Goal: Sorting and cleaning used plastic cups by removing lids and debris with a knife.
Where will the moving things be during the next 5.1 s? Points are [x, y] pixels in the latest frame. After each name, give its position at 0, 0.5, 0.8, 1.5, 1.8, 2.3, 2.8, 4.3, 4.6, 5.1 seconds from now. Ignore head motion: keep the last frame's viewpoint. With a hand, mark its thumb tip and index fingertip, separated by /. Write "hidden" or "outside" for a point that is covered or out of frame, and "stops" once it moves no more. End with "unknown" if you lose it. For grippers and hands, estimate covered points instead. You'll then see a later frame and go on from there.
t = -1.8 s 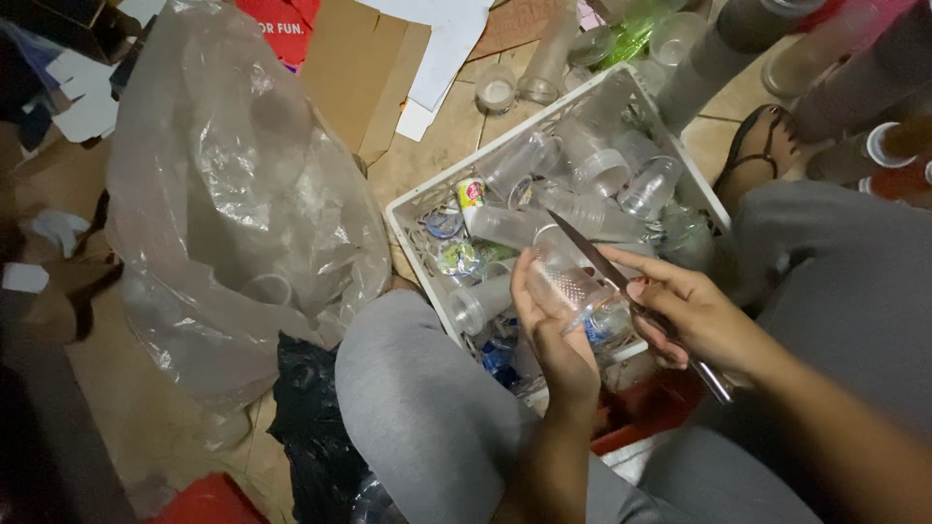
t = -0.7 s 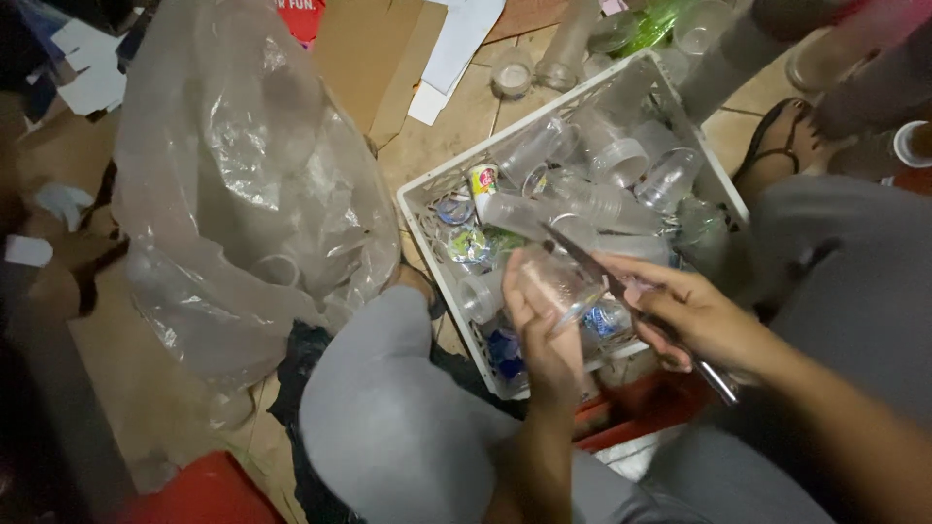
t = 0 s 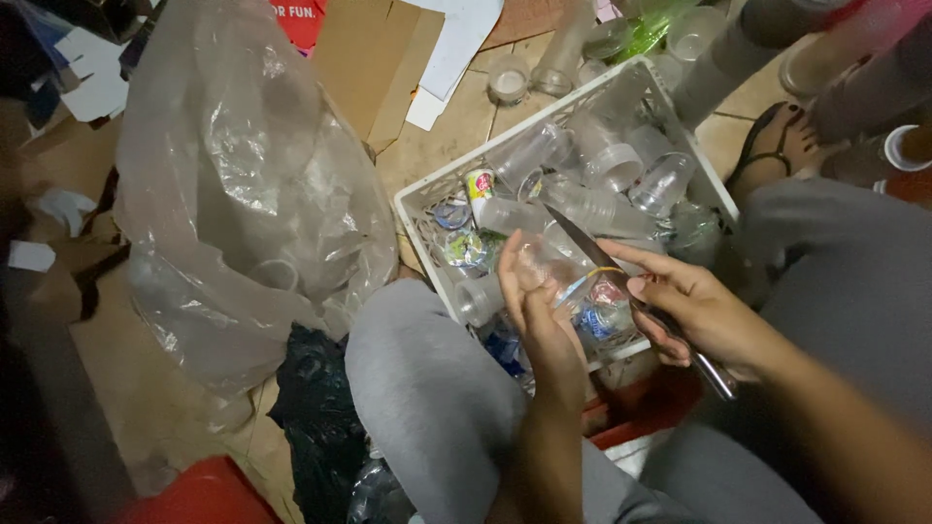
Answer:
clear plastic cup: [558, 268] [575, 262] [565, 263] [552, 258] [555, 259] [564, 258] [541, 265] [538, 261] [546, 265] [550, 262]
left hand: [555, 293]/[521, 231] [579, 291]/[553, 233] [568, 283]/[537, 230] [548, 281]/[496, 233] [557, 279]/[505, 232] [570, 280]/[525, 231] [548, 287]/[492, 237] [552, 273]/[491, 232] [561, 270]/[504, 232] [562, 267]/[504, 227]

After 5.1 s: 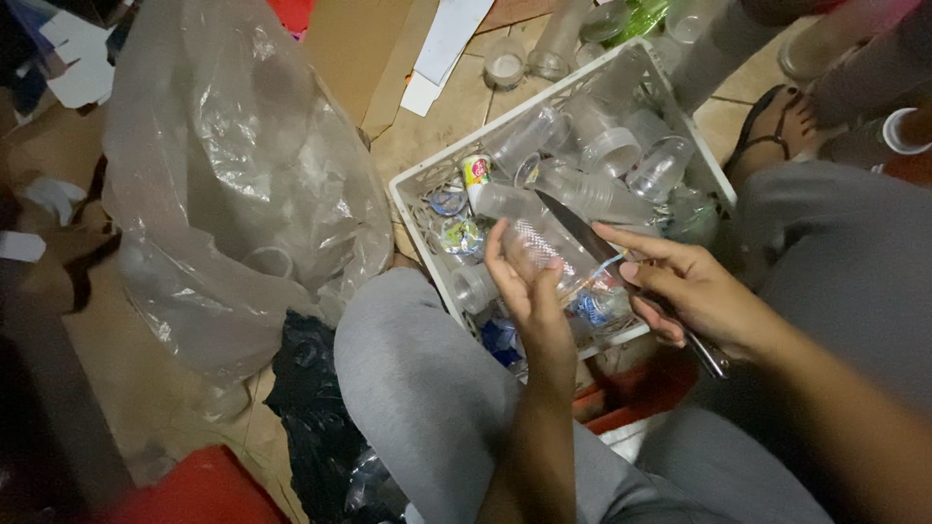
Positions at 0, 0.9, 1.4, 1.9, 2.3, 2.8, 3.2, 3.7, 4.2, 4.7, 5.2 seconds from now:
clear plastic cup: [549, 253] [538, 248] [552, 249] [568, 246] [547, 246] [537, 248] [551, 246] [552, 246] [552, 249] [543, 247] [537, 246]
left hand: [561, 258]/[503, 218] [539, 264]/[489, 217] [557, 268]/[508, 211] [576, 267]/[530, 209] [551, 269]/[498, 212] [525, 264]/[483, 211] [541, 266]/[505, 207] [534, 258]/[502, 207] [541, 263]/[509, 209] [533, 265]/[494, 209] [526, 260]/[476, 213]

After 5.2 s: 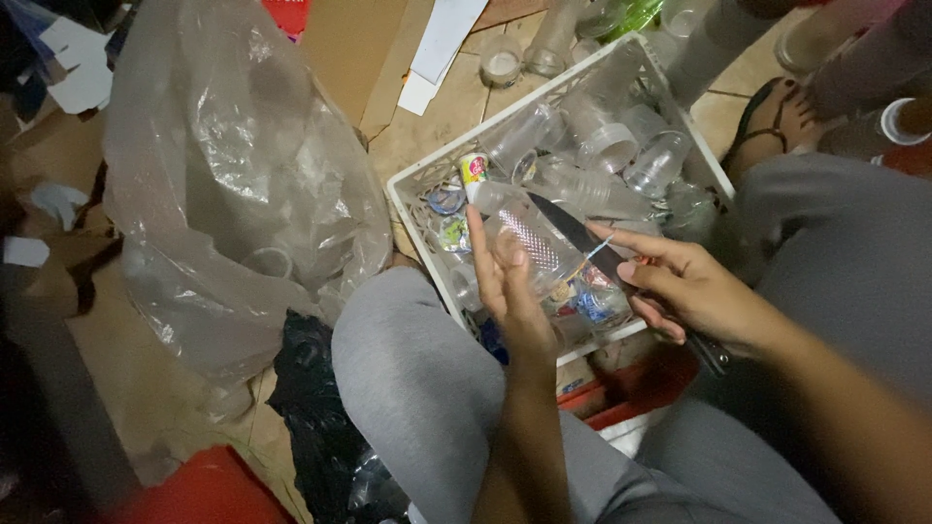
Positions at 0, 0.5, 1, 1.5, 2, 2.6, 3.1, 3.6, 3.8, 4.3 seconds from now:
clear plastic cup: [533, 246] [534, 245] [550, 247] [539, 248] [547, 249] [557, 253] [547, 253] stops
left hand: [522, 260]/[472, 214] [519, 253]/[479, 206] [536, 253]/[495, 209] [520, 258]/[473, 216] [529, 270]/[482, 223] [567, 282]/[509, 211] [570, 293]/[488, 213] [526, 267]/[486, 205] [500, 250]/[483, 202] [505, 250]/[490, 203]
right hand: [625, 271]/[591, 230] [624, 273]/[588, 232] [623, 269]/[593, 224] [631, 260]/[605, 213] [625, 272]/[594, 222] [631, 271]/[599, 222] [629, 278]/[594, 228] [625, 283]/[590, 238] [621, 287]/[587, 242] [619, 280]/[587, 232]

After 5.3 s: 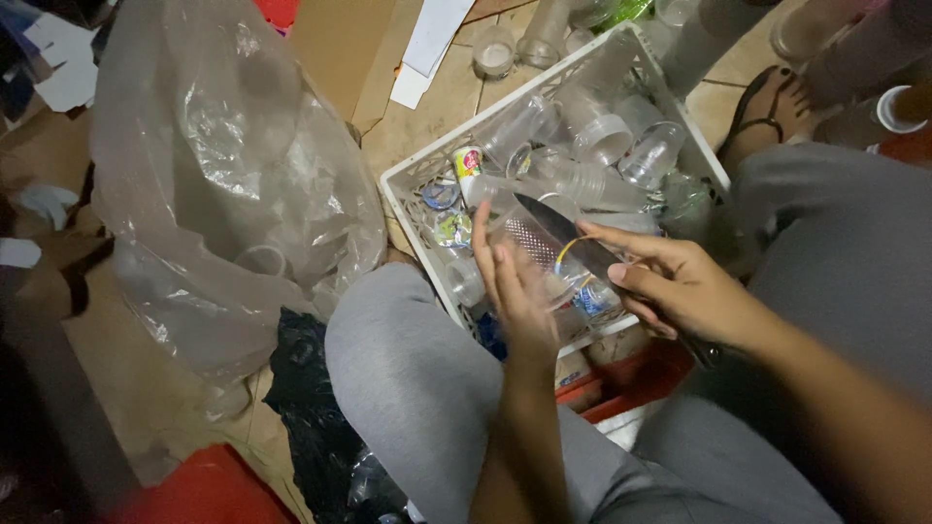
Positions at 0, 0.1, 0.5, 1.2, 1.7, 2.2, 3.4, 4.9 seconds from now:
clear plastic cup: [537, 252] [536, 250] [530, 251] [507, 252] stops
kitchen knife: [617, 277] [620, 274] [623, 268] [619, 283] [620, 285] [597, 281] [604, 258] [604, 256]
left hand: [501, 250]/[483, 207] [494, 250]/[475, 208] [489, 251]/[467, 206] [487, 256]/[437, 208] [488, 255]/[459, 201] [485, 257]/[460, 216] [485, 264]/[471, 224] [487, 261]/[470, 220]
right hand: [619, 272]/[586, 223] [620, 270]/[587, 221] [623, 266]/[591, 214] [622, 287]/[586, 245] [621, 287]/[585, 248] [613, 288]/[577, 247] [606, 257]/[575, 210] [605, 254]/[574, 208]

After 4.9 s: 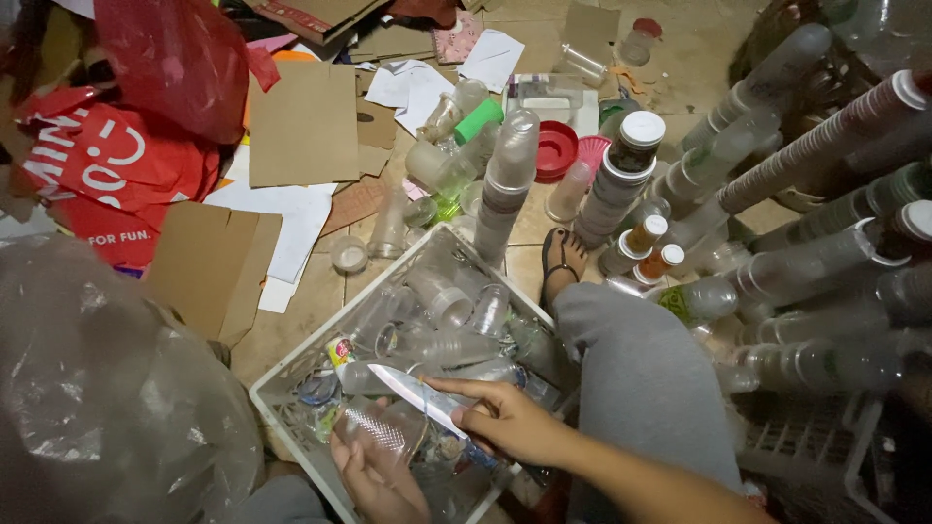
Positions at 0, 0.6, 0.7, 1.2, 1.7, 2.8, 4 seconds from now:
kitchen knife: [459, 419] [462, 416] [462, 415] [497, 412] [498, 428] stops
left hand: [362, 449]/[342, 410] [357, 445]/[343, 406] [357, 443]/[344, 406] [363, 462]/[344, 417] [371, 446]/[350, 396] [359, 445]/[344, 390] [369, 436]/[356, 386]
right hand: [458, 418]/[426, 381] [457, 414]/[427, 379] [458, 414]/[428, 379] [494, 422]/[462, 381] [503, 432]/[473, 394] [503, 439]/[471, 403] [502, 436]/[470, 403]

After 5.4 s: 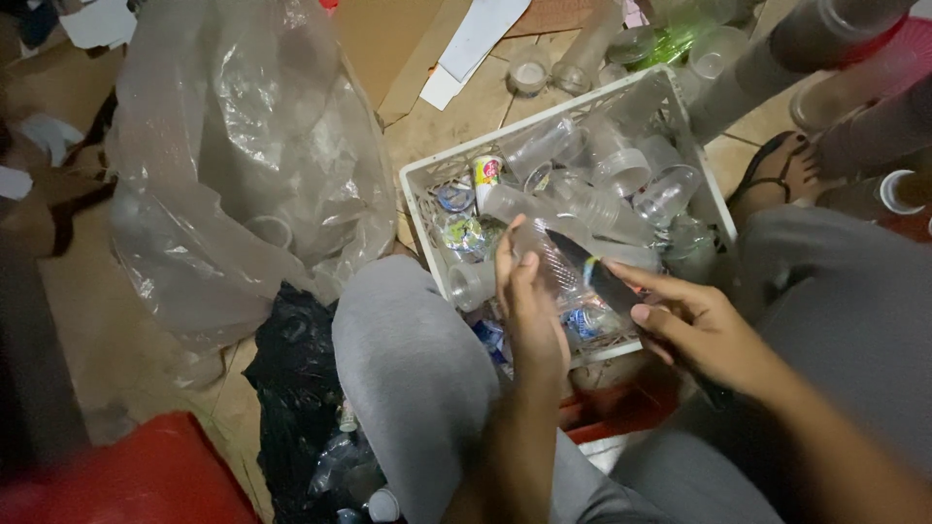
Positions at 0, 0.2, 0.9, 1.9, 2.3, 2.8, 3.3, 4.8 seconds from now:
clear plastic cup: [552, 266] [556, 266] [584, 273] [579, 281] [586, 283] [612, 302] [564, 286] [523, 292]
kitchen knife: [639, 311] [639, 309] [688, 279] [698, 272] [692, 274] [690, 281] [666, 278] [659, 323]
left hand: [532, 262]/[523, 216] [536, 263]/[530, 216] [579, 277]/[547, 222] [577, 295]/[534, 237] [591, 299]/[552, 242] [626, 321]/[590, 273] [543, 293]/[503, 238] [508, 307]/[463, 239]
right hand: [638, 318]/[611, 272] [639, 317]/[611, 265] [650, 325]/[648, 287] [652, 310]/[645, 280] [652, 308]/[647, 297] [658, 304]/[664, 310] [677, 276]/[658, 291] [657, 283]/[677, 337]

